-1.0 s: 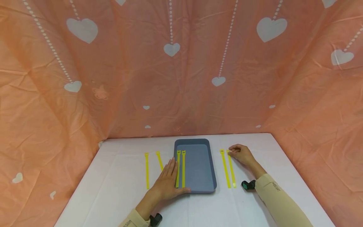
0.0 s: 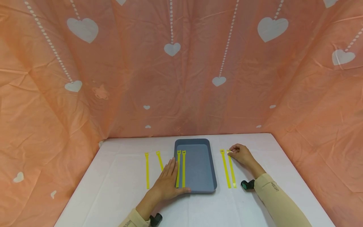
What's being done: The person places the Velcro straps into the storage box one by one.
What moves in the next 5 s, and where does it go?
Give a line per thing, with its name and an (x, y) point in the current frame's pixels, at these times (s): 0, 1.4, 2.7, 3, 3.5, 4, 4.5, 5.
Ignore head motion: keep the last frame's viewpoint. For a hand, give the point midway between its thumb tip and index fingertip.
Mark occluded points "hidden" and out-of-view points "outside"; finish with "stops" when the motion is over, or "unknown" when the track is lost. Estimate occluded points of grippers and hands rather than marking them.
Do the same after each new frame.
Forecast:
yellow Velcro strap: (232, 169) (232, 167) (236, 160) (236, 156) (234, 147) (229, 144) (218, 146) (207, 153)
right hand: (227, 153) (227, 151) (234, 140) (234, 137) (233, 133) (230, 130) (219, 132) (207, 139)

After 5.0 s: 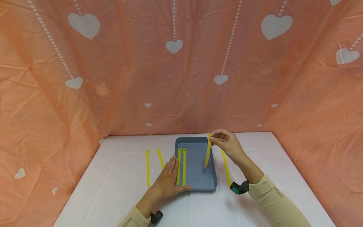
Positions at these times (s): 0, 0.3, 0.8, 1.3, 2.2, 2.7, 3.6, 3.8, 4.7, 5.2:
yellow Velcro strap: (208, 151) (203, 157) (196, 164) (197, 163) (194, 163) (192, 165) stops
right hand: (208, 138) (202, 143) (195, 149) (197, 146) (193, 144) (189, 147) (188, 149) stops

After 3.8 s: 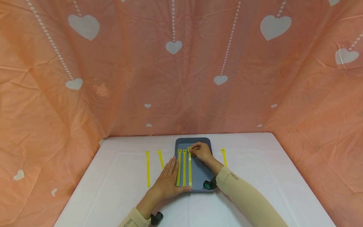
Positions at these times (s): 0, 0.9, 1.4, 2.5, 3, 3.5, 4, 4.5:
right hand: (188, 151) (188, 152) (188, 152) (190, 150) (196, 146) (206, 142) (215, 143) (224, 143)

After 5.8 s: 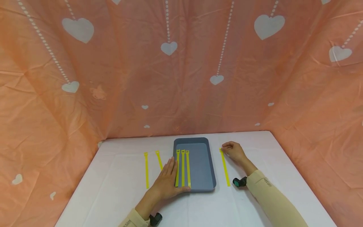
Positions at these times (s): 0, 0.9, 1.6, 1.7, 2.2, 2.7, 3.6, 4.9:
yellow Velcro strap: (225, 167) (225, 167) (225, 167) (225, 167) (226, 167) (225, 165) (224, 162) (222, 151)
right hand: (220, 148) (220, 149) (221, 150) (221, 150) (222, 149) (222, 147) (225, 143) (223, 131)

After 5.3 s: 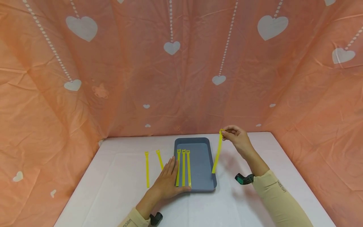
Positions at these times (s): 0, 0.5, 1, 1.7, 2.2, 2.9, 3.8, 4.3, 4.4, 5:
yellow Velcro strap: (218, 152) (210, 157) (203, 162) (198, 166) (195, 167) stops
right hand: (220, 131) (210, 136) (202, 142) (196, 146) (193, 148) (191, 149) stops

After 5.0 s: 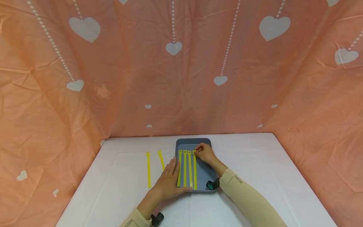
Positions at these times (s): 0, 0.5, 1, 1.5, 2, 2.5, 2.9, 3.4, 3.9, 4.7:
right hand: (192, 152) (193, 149) (196, 148) (199, 151) (203, 159) (203, 167) (203, 170) (203, 171) unknown

